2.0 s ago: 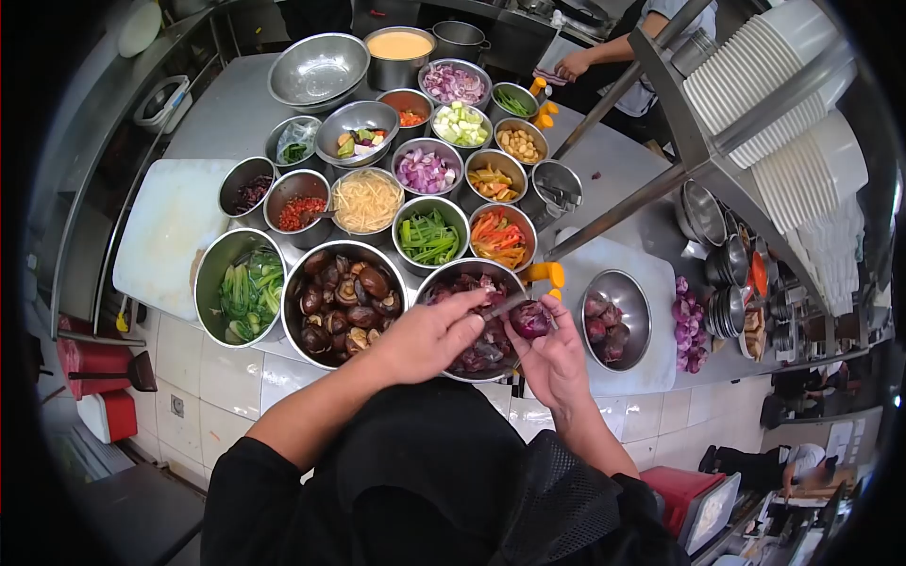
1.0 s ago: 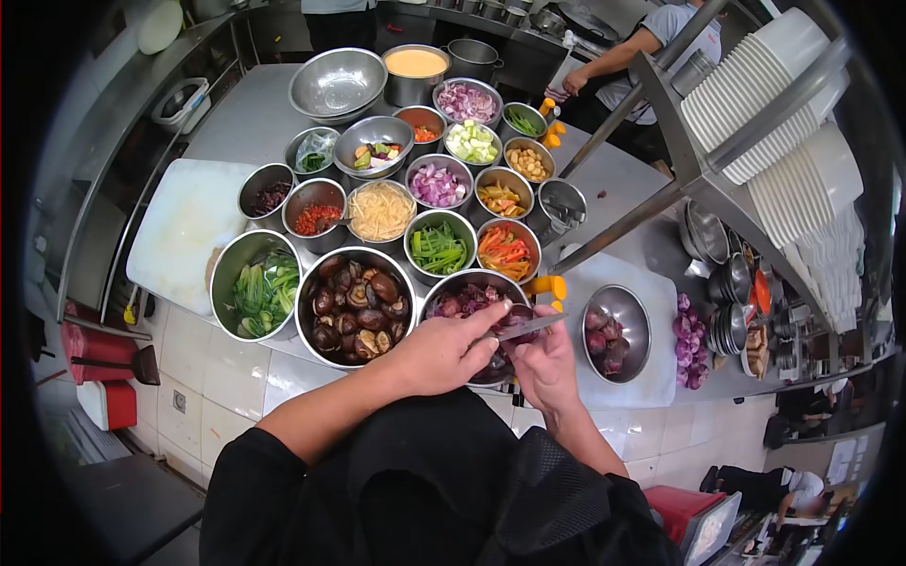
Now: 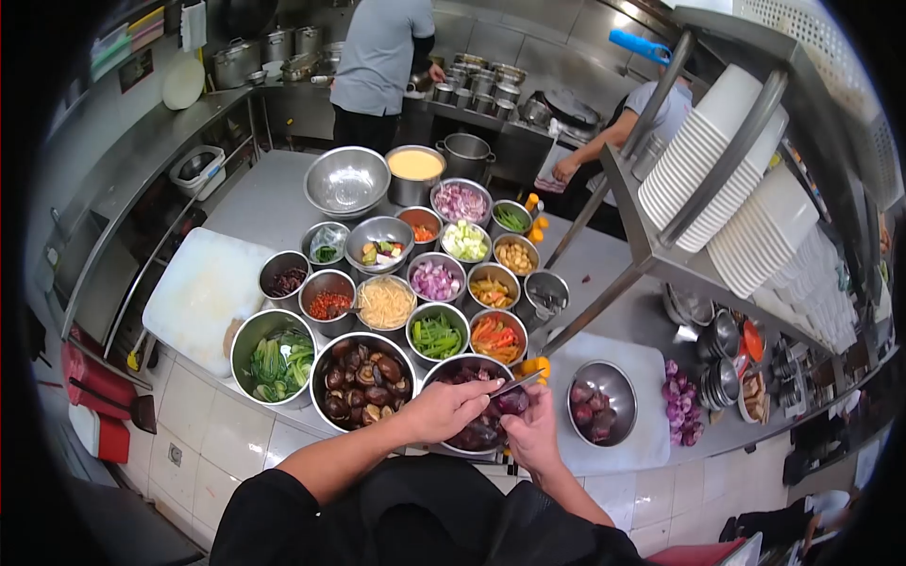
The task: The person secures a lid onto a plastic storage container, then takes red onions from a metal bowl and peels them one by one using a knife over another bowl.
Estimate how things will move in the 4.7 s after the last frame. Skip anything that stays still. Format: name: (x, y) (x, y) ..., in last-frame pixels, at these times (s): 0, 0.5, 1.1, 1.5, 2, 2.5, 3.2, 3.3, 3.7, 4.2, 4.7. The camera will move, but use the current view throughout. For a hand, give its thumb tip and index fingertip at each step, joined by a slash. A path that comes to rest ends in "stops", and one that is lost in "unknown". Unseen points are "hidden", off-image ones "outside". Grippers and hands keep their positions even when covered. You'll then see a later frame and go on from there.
small kitchen knife: (512, 385) (512, 397) (505, 391) (482, 385) (485, 390) (495, 392) (421, 416) (402, 426) (395, 434) (417, 401) (388, 407)
dark red onion: (512, 400) (507, 392) (510, 398) (592, 398) (683, 428) (668, 423) stops
left hand: (485, 401)/(498, 382) (485, 412)/(495, 377) (477, 405)/(488, 375) (459, 400)/(464, 386) (465, 403)/(452, 394) (475, 408)/(473, 381) (414, 440)/(396, 403) (394, 457)/(368, 425) (390, 462)/(363, 435) (392, 422)/(389, 389) (365, 427)/(362, 396)
right hand: (503, 418)/(526, 390) (506, 408)/(524, 380) (516, 411)/(523, 382) (598, 409)/(598, 386) (673, 422)/(684, 426) (609, 395)/(616, 382) (573, 290)/(581, 274) (575, 279)/(587, 264) (582, 293)/(580, 290) (512, 414)/(503, 394) (582, 393)/(586, 381)

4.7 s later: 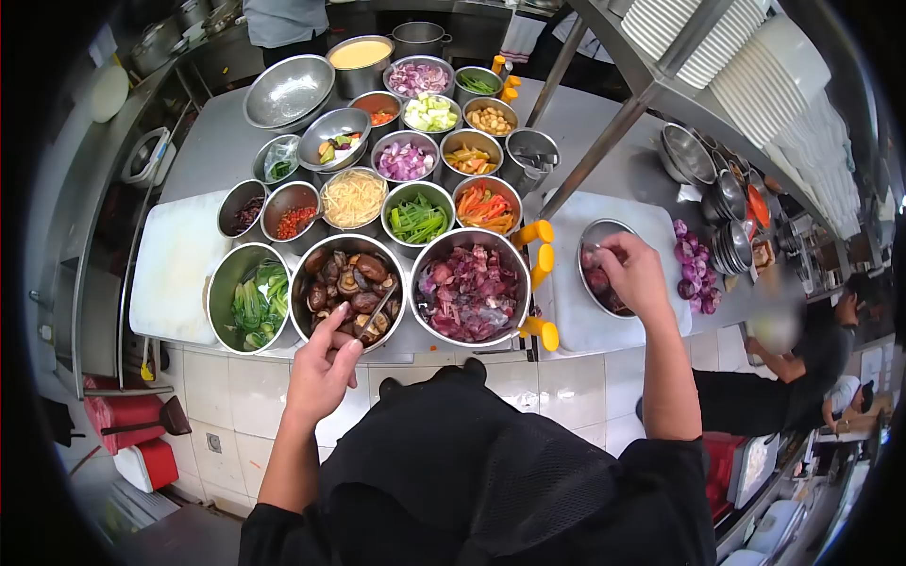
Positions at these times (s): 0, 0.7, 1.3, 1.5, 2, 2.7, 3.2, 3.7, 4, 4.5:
small kitchen knife: (375, 314) (387, 335) (368, 280) (360, 281) (352, 276) (462, 282) (491, 281) (518, 281) (509, 275) (511, 255)
red onion: (591, 257) (591, 257) (591, 257) (591, 257) (591, 257) (593, 258) (604, 239) (522, 271) (511, 279) (506, 291)
left hand: (355, 346)/(345, 310) (382, 368)/(360, 341) (350, 314)/(340, 277) (337, 314)/(329, 278) (336, 303)/(337, 271) (427, 315)/(437, 285) (464, 309)/(465, 278) (486, 307)/(490, 271) (484, 302)/(483, 265) (488, 279)/(483, 276)
right hand: (595, 256)/(597, 242) (493, 206)/(490, 208) (511, 199)/(503, 193) (502, 201)/(502, 197) (491, 226)/(498, 215) (602, 269)/(610, 252) (621, 246)/(606, 220) (531, 283)/(526, 249) (505, 297)/(519, 258) (495, 309)/(521, 268)

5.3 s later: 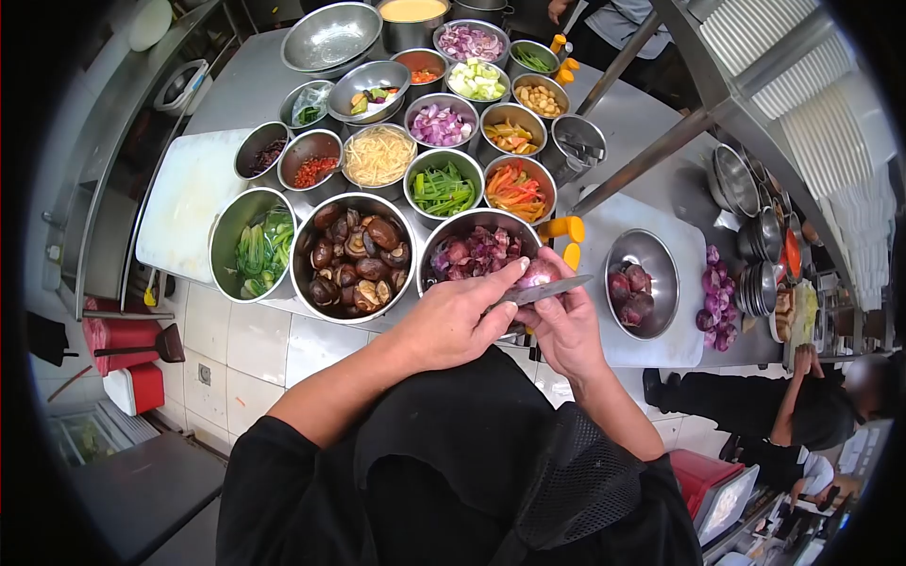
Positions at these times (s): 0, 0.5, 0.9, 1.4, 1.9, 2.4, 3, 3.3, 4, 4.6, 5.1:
small kitchen knife: (544, 290) (542, 276) (542, 276) (542, 267) (544, 287) (543, 279) (541, 267) (545, 278) (519, 265) (535, 286) (540, 298)
red onion: (538, 283) (536, 288) (532, 290) (531, 286) (537, 281) (537, 283) (534, 292) (534, 287) (522, 297) (525, 288) (529, 293)
left hand: (509, 312)/(518, 263) (499, 303)/(513, 267) (500, 299)/(512, 264) (502, 291)/(513, 265) (510, 306)/(512, 259) (506, 299)/(513, 263) (506, 291)/(517, 263) (505, 301)/(505, 264) (502, 283)/(503, 275) (499, 305)/(502, 259) (502, 315)/(518, 285)
right hand: (541, 297)/(545, 252) (533, 304)/(536, 259) (524, 304)/(532, 257) (524, 299)/(530, 255) (539, 300)/(551, 260) (538, 305)/(555, 262) (538, 300)/(540, 263) (540, 295)/(542, 260) (513, 314)/(535, 271) (535, 296)/(530, 261) (534, 299)/(527, 263)

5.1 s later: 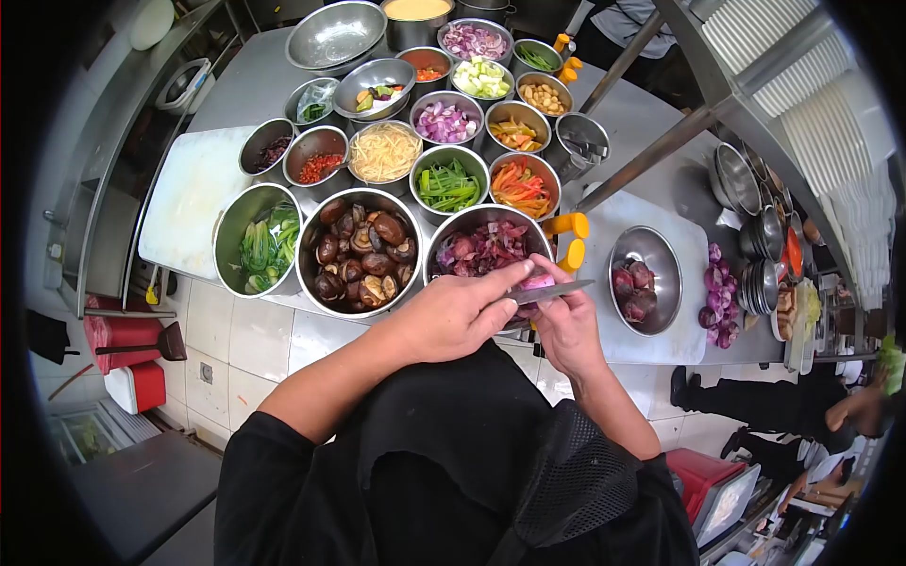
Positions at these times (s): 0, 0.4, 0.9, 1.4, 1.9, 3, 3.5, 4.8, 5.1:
small kitchen knife: (546, 291) (543, 286) (544, 290) (541, 288) (542, 281) (513, 256) (534, 280) (514, 253) (533, 272)
left hand: (509, 309)/(525, 279) (507, 304)/(523, 270) (505, 307)/(521, 275) (497, 308)/(517, 276) (500, 297)/(519, 272) (487, 277)/(494, 245) (496, 297)/(510, 266) (486, 275)/(494, 256) (501, 292)/(501, 256)

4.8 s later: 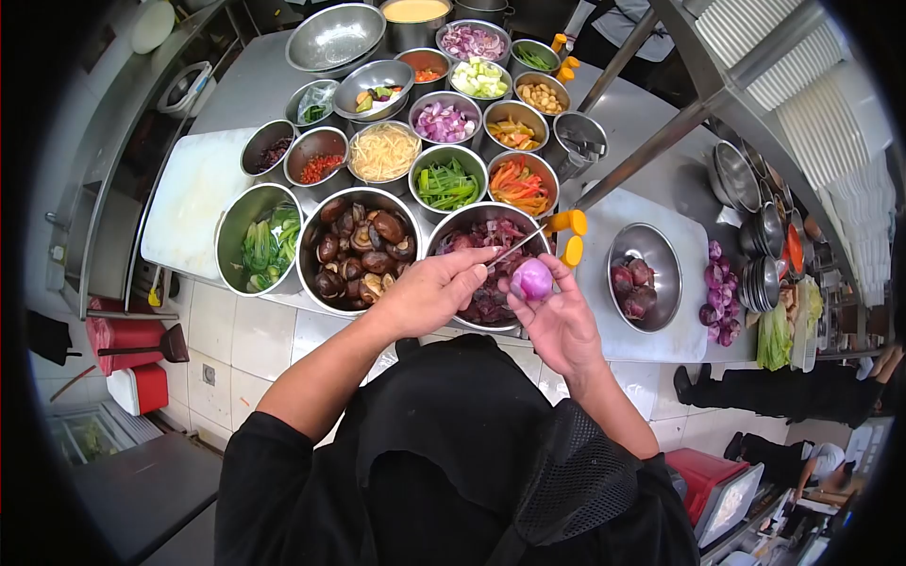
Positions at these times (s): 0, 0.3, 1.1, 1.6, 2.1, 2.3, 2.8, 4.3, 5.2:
small kitchen knife: (511, 249) (530, 268) (505, 233) (524, 255) (499, 251) (521, 254) (535, 231) (518, 211) (522, 260)
red onion: (532, 280) (529, 283) (526, 279) (523, 280) (535, 280) (549, 273) (564, 267) hidden hidden
red onion: (640, 272) (640, 272) (640, 272) (640, 272) (640, 272) (640, 272) (640, 272) (639, 269) (527, 263)
left hand: (483, 271)/(492, 253) (498, 287)/(498, 252) (477, 255)/(486, 238) (493, 273)/(504, 247) (473, 271)/(469, 245) (497, 278)/(489, 240) (518, 254)/(519, 233) (503, 243)/(499, 211) (485, 284)/(495, 252)
right hand: (552, 295)/(543, 257) (535, 295)/(542, 257) (526, 304)/(536, 250) (520, 300)/(536, 251) (558, 284)/(536, 249) (558, 282)/(549, 249) (576, 265)/(558, 251) (645, 278)/(649, 257) (519, 283)/(539, 242)

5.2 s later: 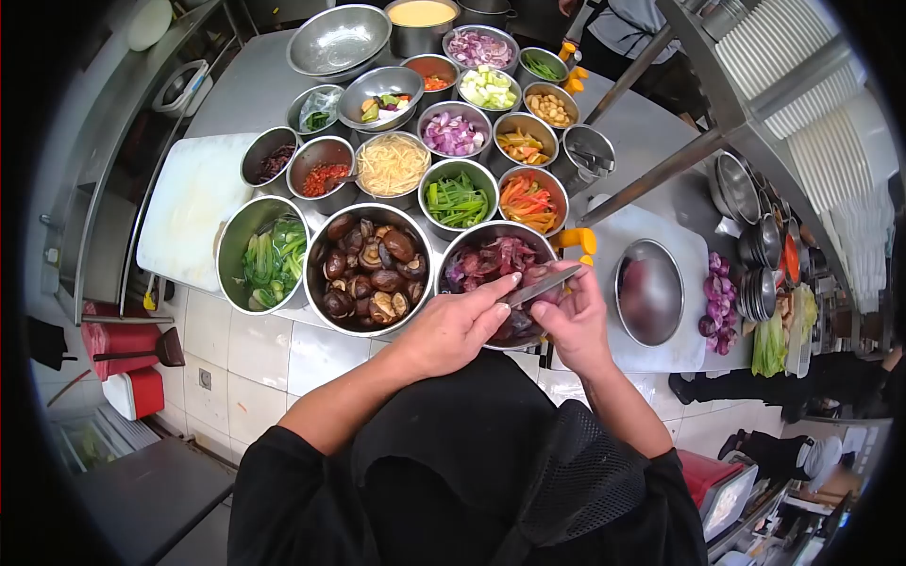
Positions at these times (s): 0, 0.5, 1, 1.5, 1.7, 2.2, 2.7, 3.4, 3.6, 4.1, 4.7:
small kitchen knife: (539, 286) (530, 258) (524, 261) (547, 308) (548, 311) (549, 271) (542, 296) (551, 302) (557, 308) (517, 255) (534, 281)
red onion: (541, 284) (533, 313) (554, 305) (545, 301) (545, 304) (534, 311) (538, 299) (541, 302) (545, 304) (548, 309) (543, 304)
left hand: (503, 311)/(512, 276) (502, 279)/(505, 277) (499, 285)/(498, 267) (511, 328)/(519, 289) (513, 333)/(522, 295) (517, 297)/(511, 287) (512, 317)/(509, 273) (508, 324)/(507, 275) (516, 329)/(531, 286) (491, 290)/(497, 263) (507, 310)/(508, 277)
right hand: (536, 308)/(554, 266) (543, 340)/(542, 287) (578, 310)/(562, 276) (563, 319)/(553, 274) (560, 323)/(552, 278) (524, 337)/(550, 291) (553, 309)/(546, 273) (555, 308)/(546, 283) (550, 317)/(551, 289) (569, 320)/(555, 284) (563, 312)/(542, 284)

